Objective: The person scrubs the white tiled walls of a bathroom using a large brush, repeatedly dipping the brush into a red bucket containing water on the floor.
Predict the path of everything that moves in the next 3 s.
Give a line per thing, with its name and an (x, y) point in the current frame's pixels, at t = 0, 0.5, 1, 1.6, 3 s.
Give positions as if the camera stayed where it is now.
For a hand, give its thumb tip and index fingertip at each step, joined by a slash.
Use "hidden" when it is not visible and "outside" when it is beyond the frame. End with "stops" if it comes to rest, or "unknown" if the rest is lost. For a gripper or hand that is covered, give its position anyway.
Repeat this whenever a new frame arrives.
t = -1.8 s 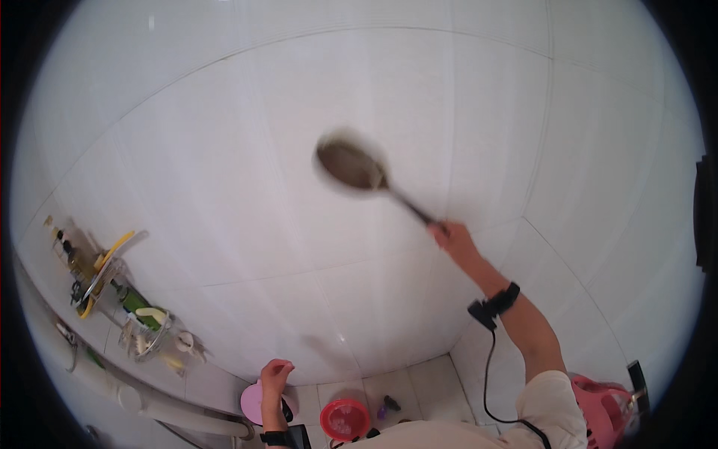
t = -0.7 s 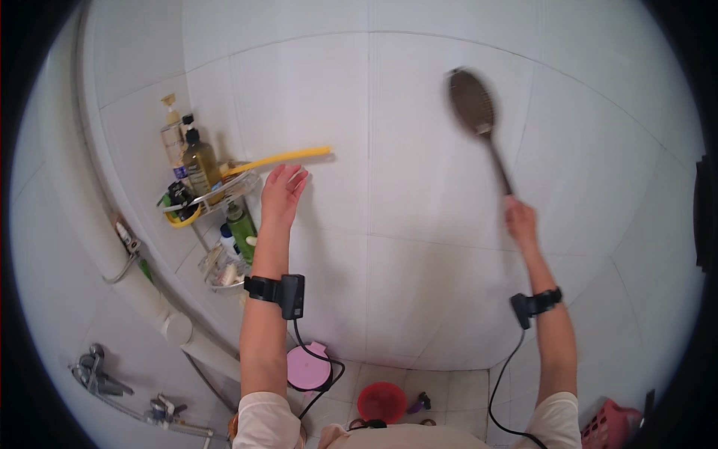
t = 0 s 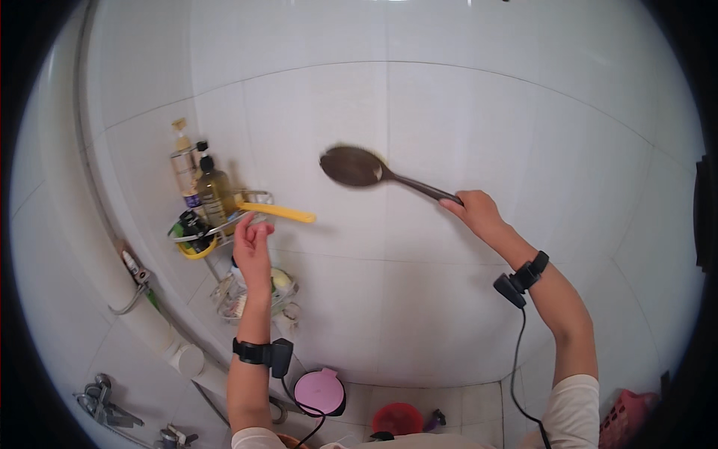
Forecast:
brown long-handled scrub brush: (384, 173) (341, 150) (425, 97) (453, 95) (613, 175)
yellow-handled cleaning tool: (275, 210) (280, 211) (278, 215) (272, 214) (245, 215)
left hand: (258, 227)/(255, 215) (262, 216)/(258, 200) (257, 214)/(256, 207) (252, 211)/(253, 203) (237, 209)/(239, 201)
right hand: (446, 196)/(465, 206) (410, 166)/(434, 173) (473, 157)/(482, 179) (485, 157)/(487, 181) (593, 212)/(586, 224)

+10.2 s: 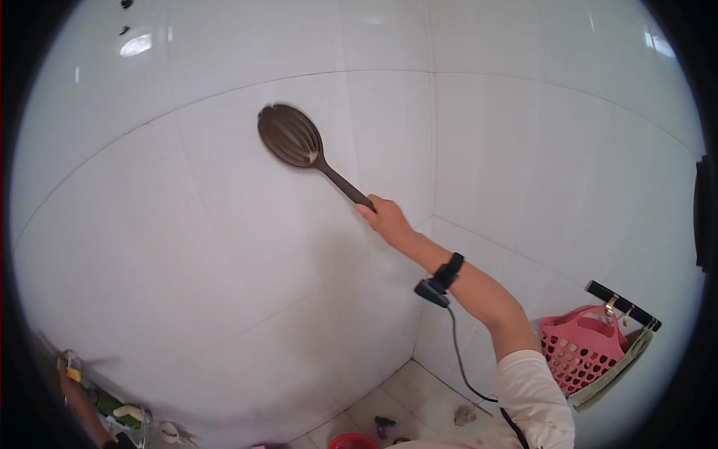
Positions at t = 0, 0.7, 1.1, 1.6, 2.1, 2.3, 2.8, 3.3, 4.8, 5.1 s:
brown long-handled scrub brush: (317, 162) (178, 294) (113, 288) (75, 304) (60, 323) (58, 327) (63, 270) (74, 213) (303, 173) (272, 143)
left hand: (65, 370)/(60, 358) (77, 374)/(74, 366) (78, 375)/(71, 366) (140, 378)/(127, 367) (82, 320)/(90, 315) (80, 325)/(86, 319) (87, 296)/(101, 299) (92, 261)/(107, 284) (296, 219)/(282, 240) (289, 188)/(303, 202)
right hand: (359, 203)/(369, 209) (233, 297)/(251, 284) (163, 297)/(181, 284) (112, 314)/(126, 303) (115, 343)/(108, 327) (104, 343)/(106, 331) (124, 333)/(132, 331) (275, 295)/(279, 293) (356, 267)/(356, 271) (310, 236)/(306, 237)

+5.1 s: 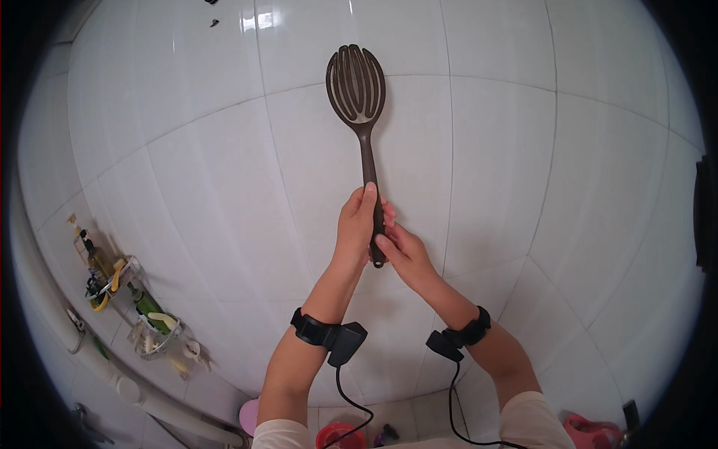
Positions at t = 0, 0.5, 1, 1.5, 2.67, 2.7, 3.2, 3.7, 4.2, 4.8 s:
brown long-handled scrub brush: (363, 132) (454, 94) (336, 178) (305, 128) (322, 23) (306, 50) outside outside (528, 118) (398, 233)
left hand: (370, 183)/(383, 201) (325, 235)/(329, 228) (245, 304)/(253, 304) (212, 307)/(218, 310) (216, 312)/(221, 317) (221, 311)/(226, 315) (286, 312)/(290, 314) (322, 316)/(324, 314) (381, 309)/(381, 315) (428, 261)/(438, 268)
right hand: (381, 237)/(378, 236) (471, 170)/(477, 148) (403, 205)/(418, 203) (369, 171)/(387, 168) (364, 70)/(390, 79) (364, 81)/(391, 86) outside/(439, 5) (531, 17)/(534, 43) (523, 180)/(529, 191) (432, 291)/(441, 276)

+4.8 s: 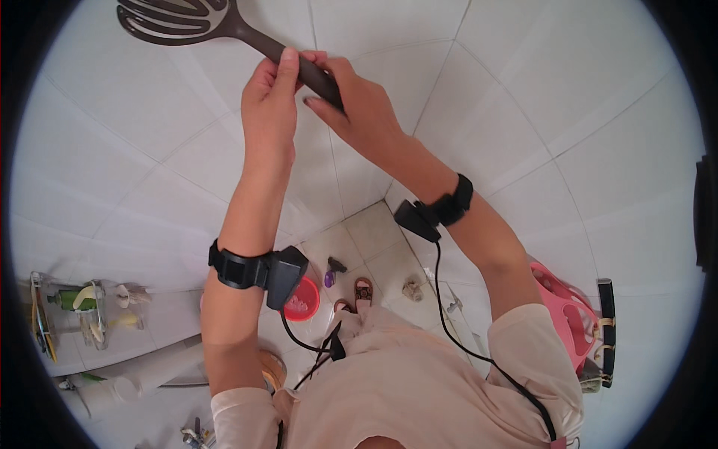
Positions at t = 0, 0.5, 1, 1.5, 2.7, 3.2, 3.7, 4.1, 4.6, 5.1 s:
brown long-handled scrub brush: (233, 25) (367, 92) outside hidden hidden hidden hidden hidden hidden hidden
left hand: (292, 53)/(314, 61) (298, 167)/(296, 153) (279, 119)/(275, 92) outside unknown
right hand: (311, 98)/(321, 73) (366, 146)/(364, 160) (312, 77)/(316, 89) (285, 37)/outside unknown

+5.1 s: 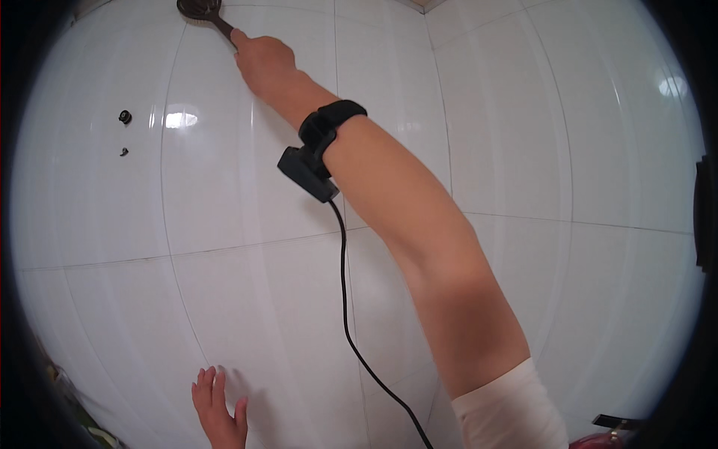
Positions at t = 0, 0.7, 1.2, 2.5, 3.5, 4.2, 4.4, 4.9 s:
brown long-handled scrub brush: (215, 18) (171, 88) (169, 64) (122, 14) (190, 45) (509, 26) (491, 40) (419, 88)
left hand: (240, 398)/(221, 374) (202, 362)/(184, 335) (87, 216)/(63, 192) (67, 210)/(55, 180) (50, 214)/(45, 186) (124, 253)/(115, 230) (195, 263)/(197, 230) (212, 238)/(209, 206)
right hand: (251, 53)/(249, 36) (227, 133)/(214, 107) (218, 108)/(210, 81) (137, 34)/(138, 23) (237, 89)/(230, 64) (521, 60)/(519, 47) (506, 70)/(506, 61) (429, 106)/(431, 93)

